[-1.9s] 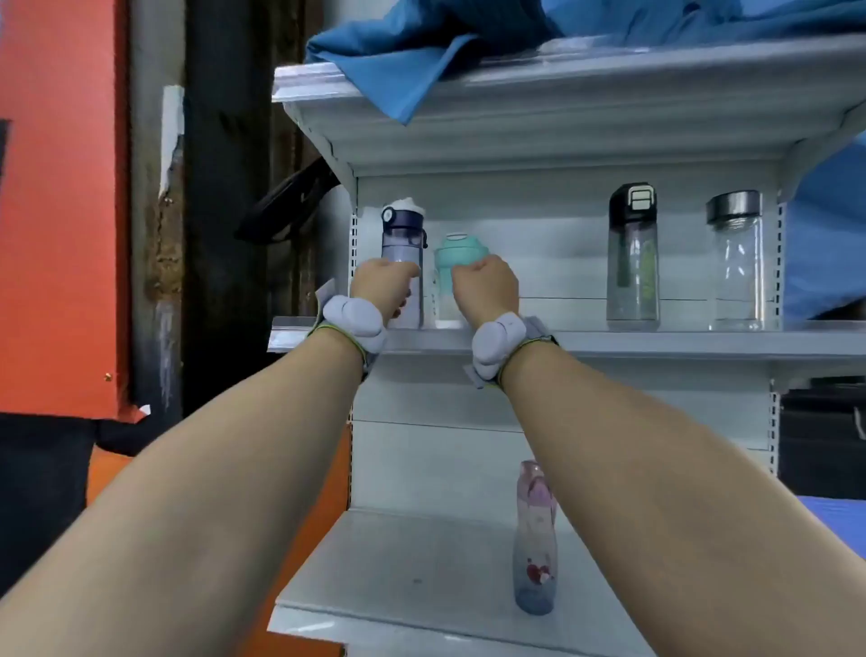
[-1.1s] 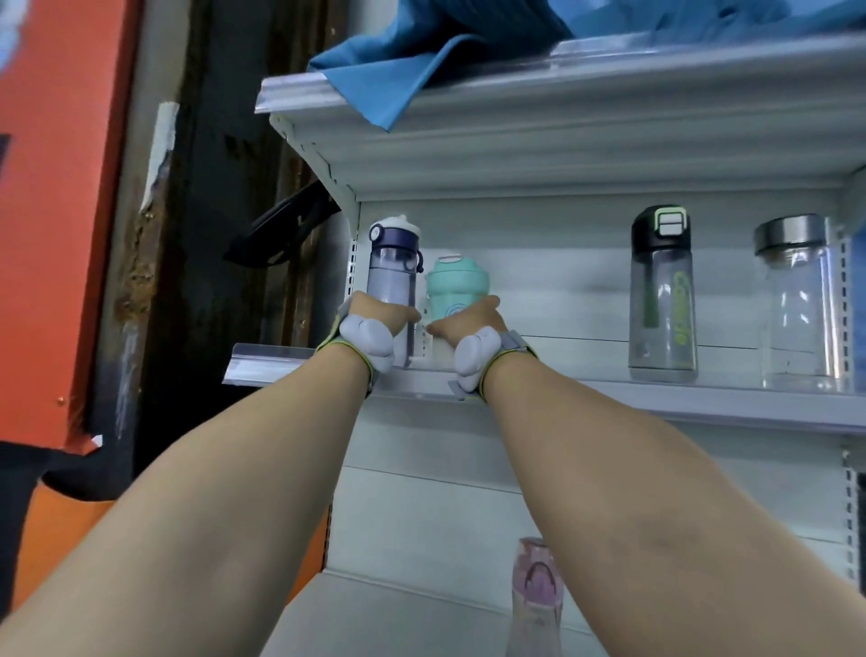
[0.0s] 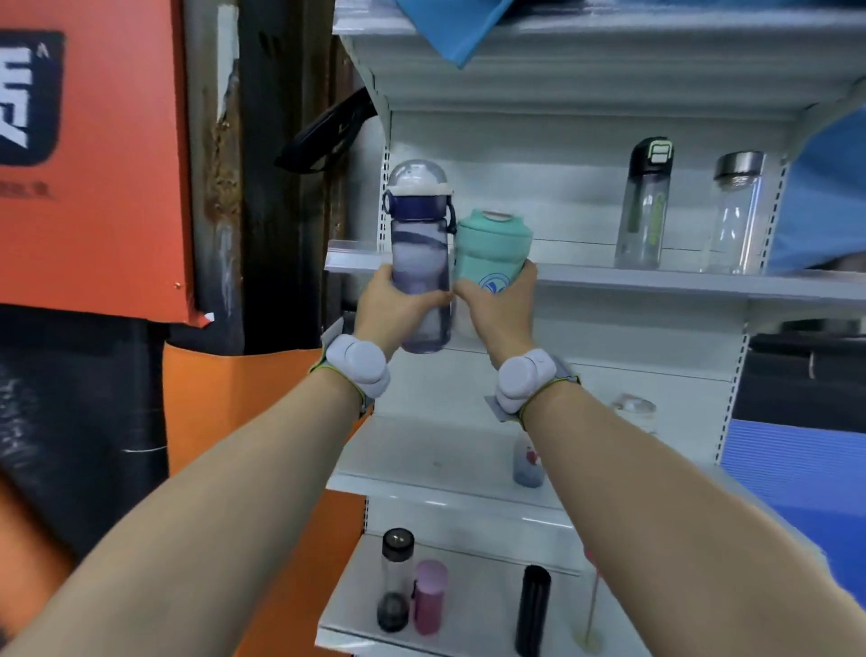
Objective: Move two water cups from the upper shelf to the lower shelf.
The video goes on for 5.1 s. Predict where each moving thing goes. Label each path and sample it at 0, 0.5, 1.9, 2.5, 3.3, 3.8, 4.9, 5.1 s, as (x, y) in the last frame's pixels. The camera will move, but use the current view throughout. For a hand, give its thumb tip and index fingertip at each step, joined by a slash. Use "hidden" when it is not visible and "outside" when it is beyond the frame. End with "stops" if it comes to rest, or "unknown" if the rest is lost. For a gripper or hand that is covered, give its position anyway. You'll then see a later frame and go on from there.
purple bottle with navy collar and white cap: (419, 255) (430, 392) (449, 408) (454, 406) stops
mint green and white cup: (490, 268) (482, 398) (482, 425) (489, 422) stops
slim clear bottle with pink cap: (528, 461) (528, 461) (528, 461) (528, 461) (541, 420) (532, 411) stops
wide clear jug with white handle: (633, 415) (633, 415) (633, 415) (633, 415) (628, 428) (615, 423) (563, 420) (563, 421)
left hand: (454, 294)/(418, 278) (452, 422)/(426, 403) (459, 443)/(437, 423) (465, 442)/(434, 428) (549, 462)/(519, 442) (535, 454)/(511, 447) stops
right hand: (455, 282)/(499, 262) (450, 416)/(483, 396) (470, 449)/(496, 439) (480, 453)/(503, 444) (611, 456)/(662, 463) (585, 445)/(639, 443) (542, 448)/(591, 438) (546, 448)/(596, 440)

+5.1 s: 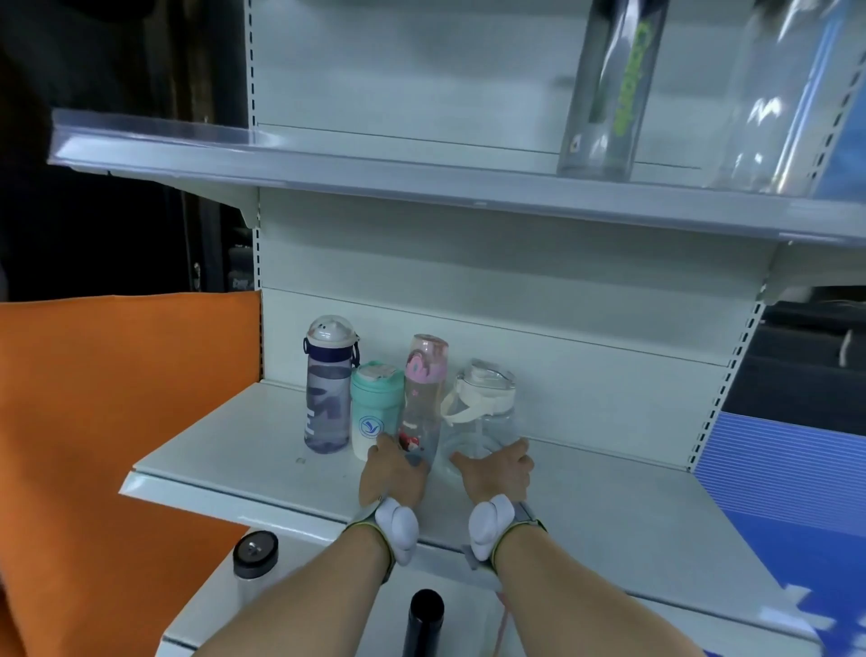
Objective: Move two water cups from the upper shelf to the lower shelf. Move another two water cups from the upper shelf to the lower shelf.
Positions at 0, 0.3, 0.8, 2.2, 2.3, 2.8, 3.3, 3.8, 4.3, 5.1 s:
gray bottle with black cap and green lettering: (612, 84) (612, 84) (612, 84) outside outside (512, 90) (504, 400) (552, 441) (547, 423) (544, 423)
clear glass bottle with silver lid: (781, 95) (781, 95) (781, 95) outside outside (644, 112) (585, 421) (606, 466) (597, 440) (592, 441)
left hand: (419, 458)/(395, 452) (421, 436)/(417, 441) (539, 210)/(527, 232) (698, 3)/outside outside (537, 208)/(482, 170) (534, 480)/(488, 426) (587, 495)/(542, 463) (566, 480)/(523, 458) (546, 485)/(528, 494)
right hand: (449, 451)/(524, 441) (467, 451)/(519, 443) (569, 325)/(596, 314) outside outside (563, 176)/(646, 150) (544, 451)/(601, 421) (579, 490)/(613, 464) (565, 475)/(605, 451) (569, 486)/(605, 473)

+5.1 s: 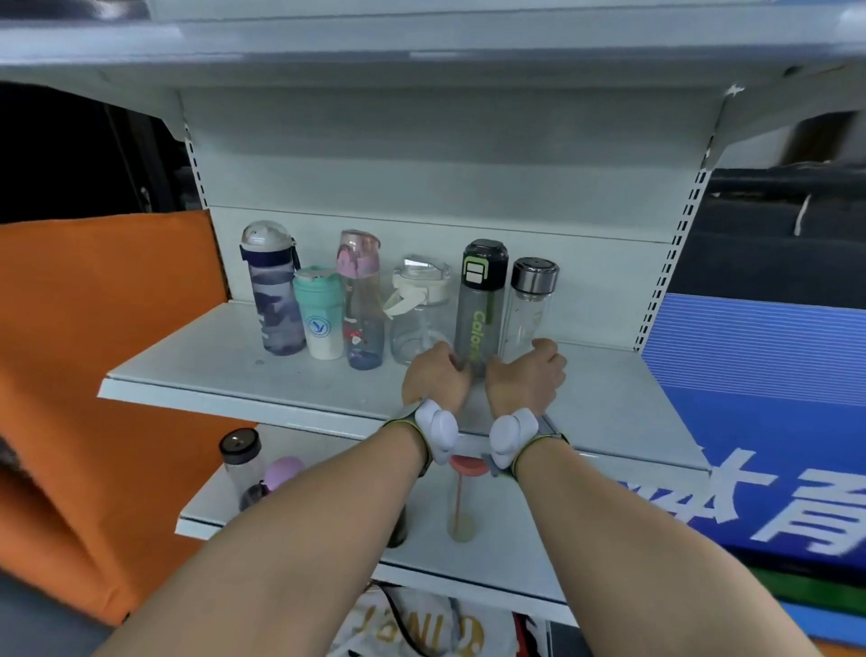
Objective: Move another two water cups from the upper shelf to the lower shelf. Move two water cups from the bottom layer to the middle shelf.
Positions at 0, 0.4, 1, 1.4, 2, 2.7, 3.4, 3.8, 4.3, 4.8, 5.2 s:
clear bottle with black lid and base: (245, 467) (245, 467) (245, 467) (243, 465) (239, 469) (86, 447) (194, 307) (241, 316) (243, 310) (238, 303) (199, 307)
short pink cup with strap: (281, 474) (281, 474) (281, 474) (276, 480) (272, 473) (103, 446) (229, 331) (251, 331) (247, 321) (235, 319) (237, 325)
left hand: (472, 360)/(456, 370) (321, 423)/(321, 432) (199, 479)/(193, 476) (261, 471)/(225, 458) (246, 471)/(228, 454) (10, 443)/(38, 408) (141, 285)/(125, 267) (192, 306)/(176, 278) (185, 333)/(176, 303) (162, 328)/(140, 309) (131, 377)/(78, 394)
right hand: (497, 362)/(533, 348) (352, 417)/(350, 410) (258, 485)/(279, 461) (263, 488)/(300, 446) (260, 484)/(286, 450) (47, 430)/(136, 381) (204, 309)/(246, 299) (223, 319)/(272, 312) (223, 336)/(255, 321) (202, 338)/(245, 327) (167, 376)/(180, 380)

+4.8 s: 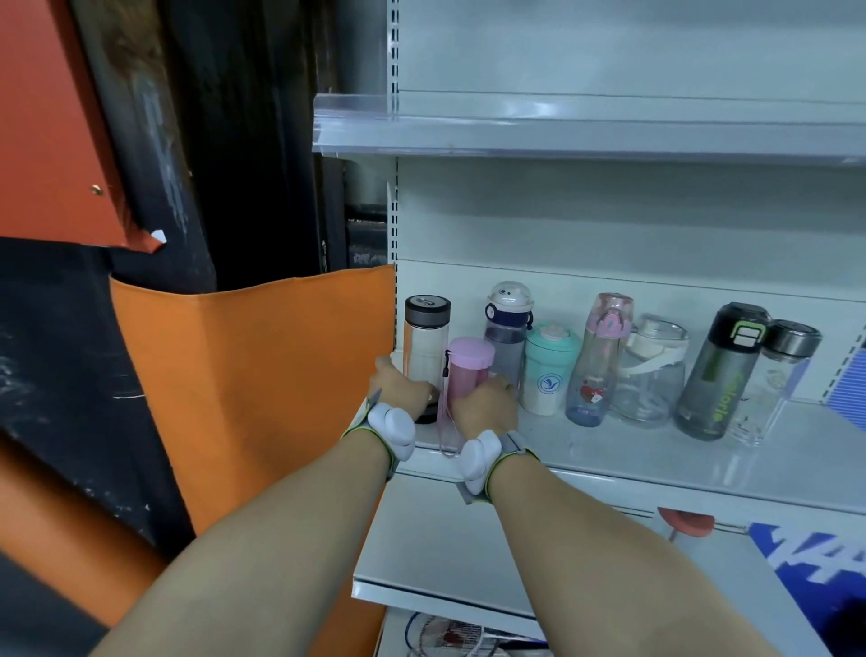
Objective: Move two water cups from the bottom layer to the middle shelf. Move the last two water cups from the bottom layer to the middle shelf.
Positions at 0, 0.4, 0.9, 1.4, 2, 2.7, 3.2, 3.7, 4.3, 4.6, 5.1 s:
slim black thermos: (597, 562) (597, 562) (597, 562) (597, 562) (615, 562) (760, 626) outside outside (833, 415) (839, 414) (850, 411)
clear tumbler with coral lid and straw: (682, 528) (682, 528) (682, 528) (682, 528) (673, 544) (800, 624) outside outside outside outside outside
left hand: (435, 389)/(392, 367) (459, 444)/(440, 465) (595, 553)/(573, 573) (641, 567)/(639, 573) (610, 561)/(601, 535) (749, 608)/(766, 557) outside outside (836, 441)/(799, 393) (850, 454)/(799, 418) (862, 461)/(808, 434)
right hand: (460, 397)/(493, 385) (505, 444)/(505, 447) (638, 550)/(633, 550) (700, 570)/(711, 564) (659, 535)/(683, 503) (758, 588)/(740, 507) outside outside outside outside (849, 444)/outside

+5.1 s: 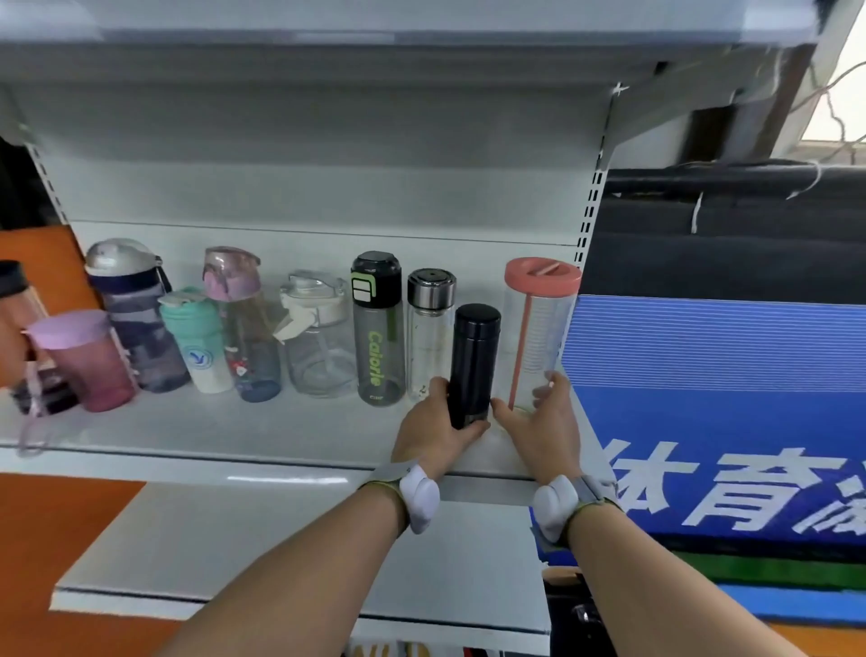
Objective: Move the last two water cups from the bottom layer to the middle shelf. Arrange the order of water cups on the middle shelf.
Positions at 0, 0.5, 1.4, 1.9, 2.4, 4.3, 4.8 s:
purple bottle with navy collar and white cap: (141, 318) (141, 318) (141, 318) (141, 318) (141, 318) (143, 348) (146, 337)
slim clear bottle with pink cap: (245, 325) (245, 325) (245, 325) (245, 325) (228, 340) (172, 259) (172, 259)
wide clear jug with white handle: (318, 335) (318, 335) (318, 335) (287, 337) (285, 351) outside outside
slim black thermos: (472, 366) (474, 366) (472, 346) stops
left hand: (491, 418)/(457, 393) (479, 415)/(455, 385) (345, 392)/(334, 382) (230, 321)/(196, 247) (232, 293)/(249, 248) (125, 275)/(142, 259) (135, 275)/(142, 252)
right hand: (494, 400)/(544, 373) (492, 403)/(545, 372) (433, 390)/(471, 372) (280, 339)/(283, 297) (275, 312)/(288, 272) (177, 338)/(191, 295) (157, 332)/(193, 279)

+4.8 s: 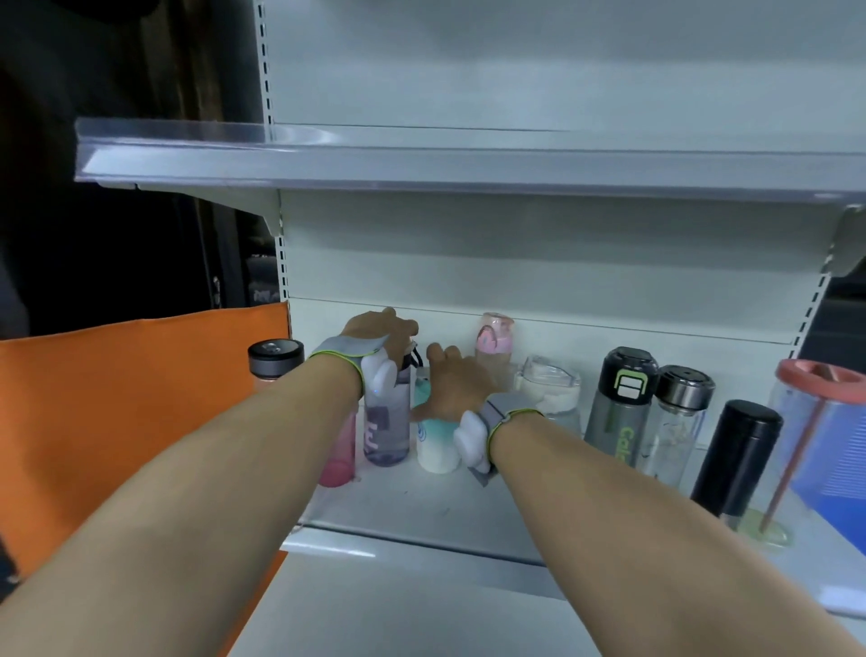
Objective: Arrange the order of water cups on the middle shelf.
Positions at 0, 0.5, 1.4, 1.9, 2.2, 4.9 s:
purple bottle with navy collar and white cap: (387, 415) (390, 414) (438, 407) (449, 398) (446, 397) hidden
mint green and white cup: (436, 428) (446, 443) (474, 421) stops
slim clear bottle with pink cap: (492, 358) (492, 358) (480, 370) (483, 364) (479, 367) (506, 352)
gray bottle with black cap and green lettering: (620, 408) (620, 408) (620, 408) (620, 408) (620, 408) (611, 448)
left hand: (394, 357)/(406, 337) (401, 359)/(410, 339) (447, 373)/(445, 326) (459, 347)/(456, 315) (446, 354)/(464, 311) (486, 329)/(484, 328)
right hand: (409, 413)/(433, 361) (439, 424)/(439, 382) (487, 339)/(486, 310) (492, 338)/(490, 313) (492, 339)/(488, 314) (540, 359)/(541, 337)

